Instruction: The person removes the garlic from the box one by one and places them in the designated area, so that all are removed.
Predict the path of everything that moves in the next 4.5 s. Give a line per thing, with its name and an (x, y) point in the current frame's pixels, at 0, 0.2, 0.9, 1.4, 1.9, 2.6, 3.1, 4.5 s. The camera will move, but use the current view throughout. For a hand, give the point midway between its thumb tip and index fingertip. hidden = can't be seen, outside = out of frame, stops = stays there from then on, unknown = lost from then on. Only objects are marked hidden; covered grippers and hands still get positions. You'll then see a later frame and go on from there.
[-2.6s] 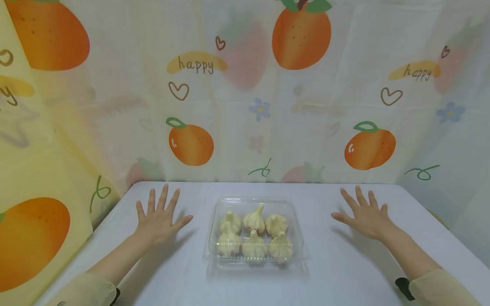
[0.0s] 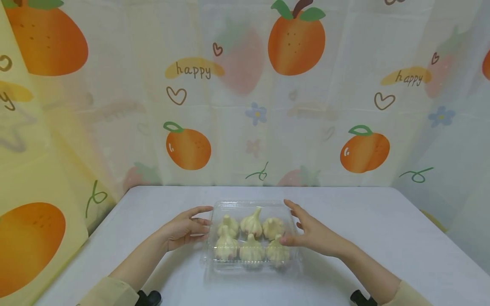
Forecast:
right hand: (278, 215) (279, 221) (283, 235) (280, 236) (281, 237) (283, 242) stops

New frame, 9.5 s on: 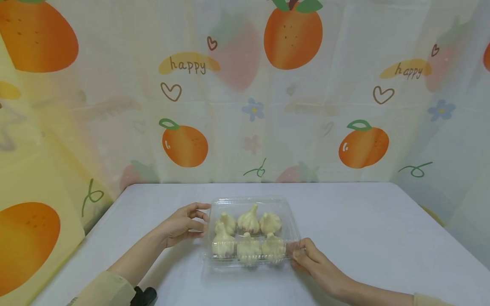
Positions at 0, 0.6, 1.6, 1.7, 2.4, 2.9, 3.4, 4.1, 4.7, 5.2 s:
clear plastic box lid: (250, 224) (249, 225) (247, 183) stops
right hand: (289, 251) (286, 248) (286, 244) (287, 241) (283, 214) (279, 205) (271, 215) (267, 235) (268, 242) (268, 245)

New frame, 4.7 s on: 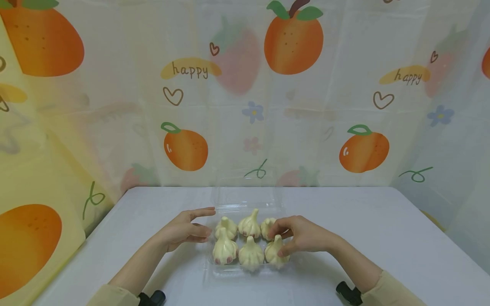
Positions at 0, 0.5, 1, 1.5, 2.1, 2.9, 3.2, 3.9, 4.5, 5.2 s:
white garlic bulb: (276, 253) (277, 254) (275, 252) (275, 249) (276, 243) (283, 226) (286, 221) (300, 209) (309, 205) (317, 207)
right hand: (268, 246) (268, 249) (267, 247) (266, 243) (268, 235) (277, 219) (280, 213) (295, 201) (305, 198) (312, 198)

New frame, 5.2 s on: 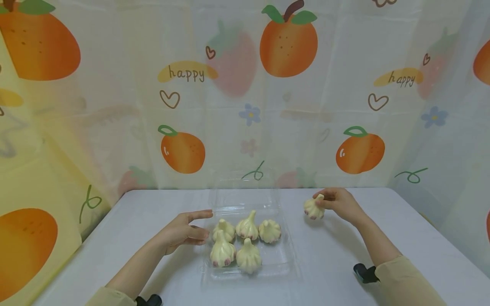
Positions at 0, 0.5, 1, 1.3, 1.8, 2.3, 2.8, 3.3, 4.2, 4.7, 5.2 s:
white garlic bulb: (314, 208) (319, 209) (322, 211) (322, 213) stops
right hand: (309, 200) (313, 200) (315, 202) (316, 204) (317, 207) (317, 207) (317, 206) (317, 202) (322, 185) (309, 184) (296, 186)

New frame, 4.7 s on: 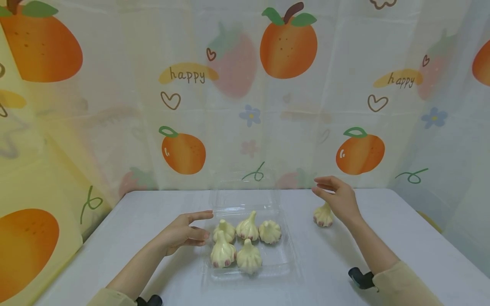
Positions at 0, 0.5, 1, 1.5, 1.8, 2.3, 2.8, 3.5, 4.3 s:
right hand: (309, 184) (296, 186) (280, 192) (262, 203) (253, 210) (240, 226) (235, 238) (237, 245) (240, 254)

